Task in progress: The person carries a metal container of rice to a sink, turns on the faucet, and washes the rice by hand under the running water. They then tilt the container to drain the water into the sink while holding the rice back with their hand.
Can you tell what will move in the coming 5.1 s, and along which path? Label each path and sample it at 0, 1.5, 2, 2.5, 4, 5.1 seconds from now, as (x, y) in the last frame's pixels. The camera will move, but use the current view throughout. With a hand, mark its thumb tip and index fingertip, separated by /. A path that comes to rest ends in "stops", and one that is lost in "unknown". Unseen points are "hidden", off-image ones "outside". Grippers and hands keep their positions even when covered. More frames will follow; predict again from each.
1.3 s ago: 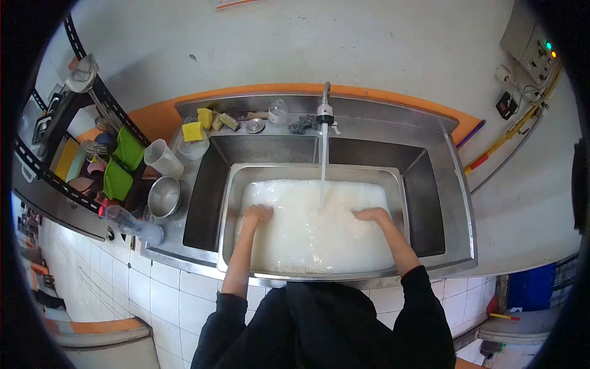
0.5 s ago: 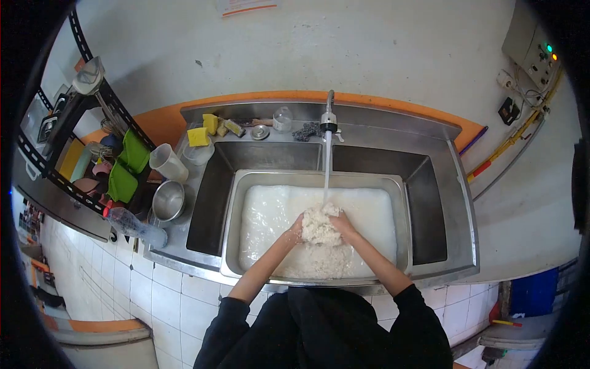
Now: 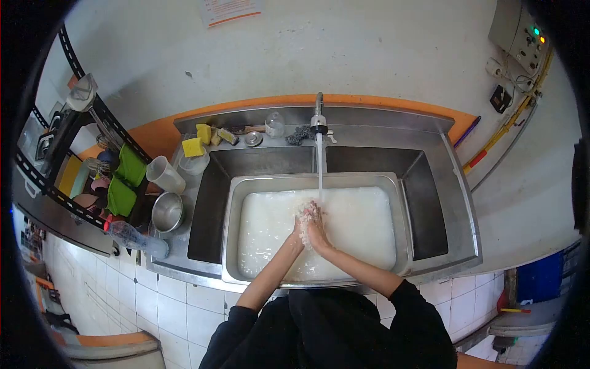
left hand: (302, 205)/(314, 202) (285, 237)/(286, 244) (299, 234)/(311, 243) (294, 224)/(295, 217) (288, 243)/(286, 226) (308, 200)/(320, 197)
right hand: (302, 215)/(304, 205) (344, 237)/(333, 252) (333, 233)/(321, 241) (319, 235)/(314, 223) (311, 242)/(304, 217) (313, 198)/(312, 190)

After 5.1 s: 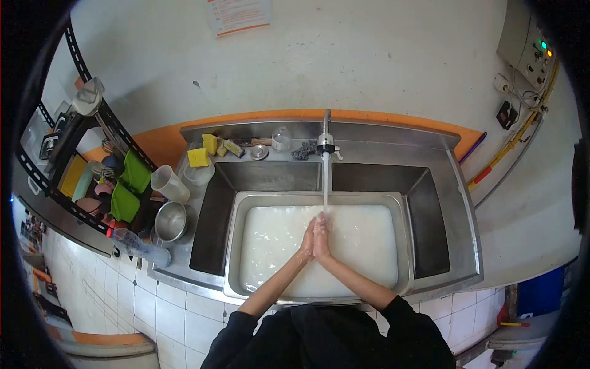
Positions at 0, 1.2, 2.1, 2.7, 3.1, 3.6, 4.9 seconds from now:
chrome swivel faucet spout: (325, 138) (325, 138) (325, 138) (326, 138) (322, 139) (307, 139) (309, 138)
left hand: (312, 218)/(324, 215) (333, 242)/(328, 228) (313, 219)/(319, 210) (332, 225)/(333, 228) (323, 225)/(324, 216) (314, 219)/(318, 213) (295, 213)/(293, 212)
right hand: (317, 216)/(317, 208) (327, 212)/(325, 208) (326, 206)/(320, 207) (325, 138)/(336, 131) (310, 141)/(319, 139) (299, 145)/(314, 136) (287, 265)/(287, 243)

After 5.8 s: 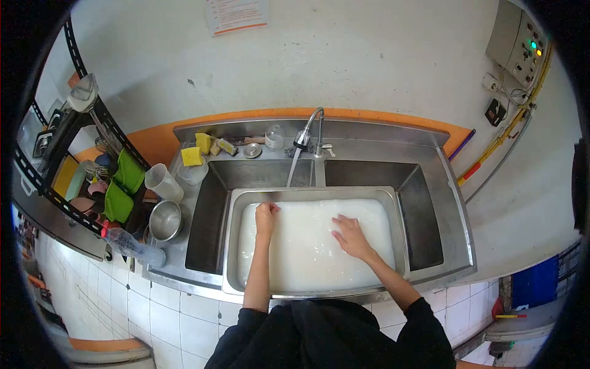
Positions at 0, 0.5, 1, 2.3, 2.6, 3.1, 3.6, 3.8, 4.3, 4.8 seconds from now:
left hand: (275, 209)/(274, 208) (267, 210)/(269, 207) (248, 224)/(242, 215) (226, 268)/(227, 279) (227, 261)/(226, 278) (229, 258)/(230, 272) (228, 258)/(229, 273) (227, 257)/(227, 272) stops
right hand: (336, 234)/(337, 221) (356, 226)/(352, 223) (384, 184)/(384, 184) (385, 191)/(385, 200) (386, 192)/(383, 198) (384, 194)/(380, 197) (386, 196)/(382, 196) (388, 194)/(382, 196) (393, 193)/(382, 193) (393, 194)/(382, 195)

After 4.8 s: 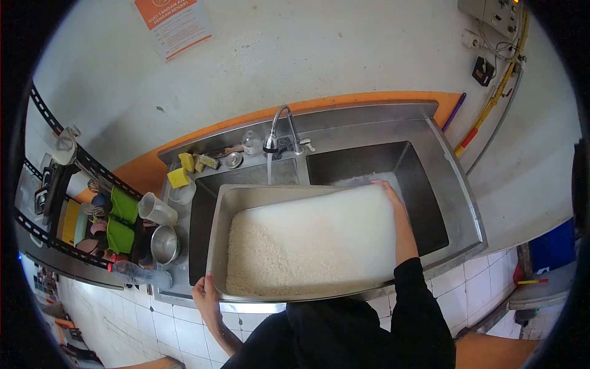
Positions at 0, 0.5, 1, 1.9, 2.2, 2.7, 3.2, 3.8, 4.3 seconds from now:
left hand: (207, 273)/(214, 288) (209, 271)/(215, 285) (212, 269)/(216, 283) (214, 266)/(217, 279) (213, 265)/(216, 278) (215, 265)/(209, 269) (214, 263)/(217, 277) stops
right hand: (381, 181)/(370, 183) (380, 181)/(371, 184) (381, 182)/(374, 183) (381, 187)/(377, 191) (379, 189)/(376, 193) (376, 190)/(376, 196) (375, 190)/(377, 199) stops

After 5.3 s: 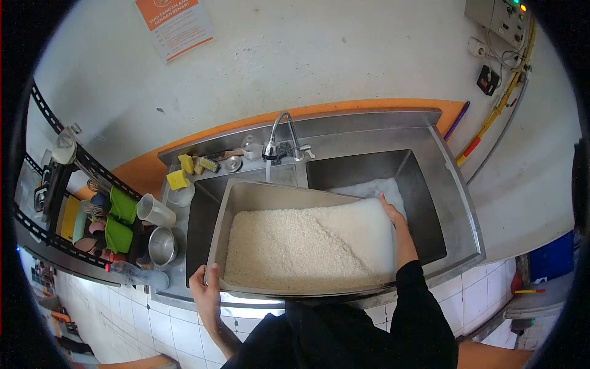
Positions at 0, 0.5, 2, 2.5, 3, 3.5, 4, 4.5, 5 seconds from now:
rectangular metal pan of rice: (301, 242) (300, 239) (303, 238) (304, 238) (303, 240) (307, 256) (306, 259) (300, 260) (296, 254)
left hand: (211, 266)/(210, 272) (212, 261)/(214, 278) (216, 257)/(217, 272) (217, 257)/(219, 271) (209, 265)/(214, 279) (226, 293)/(228, 303) (231, 269)/(218, 263) (237, 239)/(224, 223) (247, 239)/(242, 228)
right hand: (381, 193)/(381, 206) (379, 194)/(379, 208) (375, 200)/(379, 209) (375, 199)/(378, 208) (374, 199)/(379, 209) (379, 195)/(391, 198) (381, 197)/(386, 192) (340, 176)/(335, 168) (275, 147)/(274, 151)

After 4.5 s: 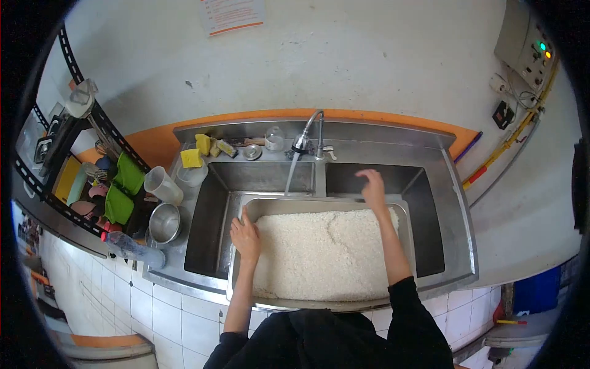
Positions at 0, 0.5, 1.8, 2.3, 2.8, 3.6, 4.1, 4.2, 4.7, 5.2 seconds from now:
chrome swivel faucet spout: (301, 139) (312, 141) (329, 140) stops
left hand: (253, 227)/(243, 207) (263, 227)/(260, 216) (275, 231)/(266, 220) (271, 223)/(266, 221) (270, 224)/(267, 231) (270, 225)/(265, 236) (270, 219)/(274, 235) (272, 219)/(278, 236) (277, 236)/(270, 238) (285, 239)/(273, 241)
right hand: (365, 180)/(362, 171) (307, 141)/(305, 145) (372, 213)/(371, 216) (303, 250)/(312, 232) (349, 252)/(354, 233) (312, 292)/(301, 274) (285, 255)/(291, 231) (280, 275)/(278, 252) (317, 245)/(322, 223) (319, 288)/(306, 274)

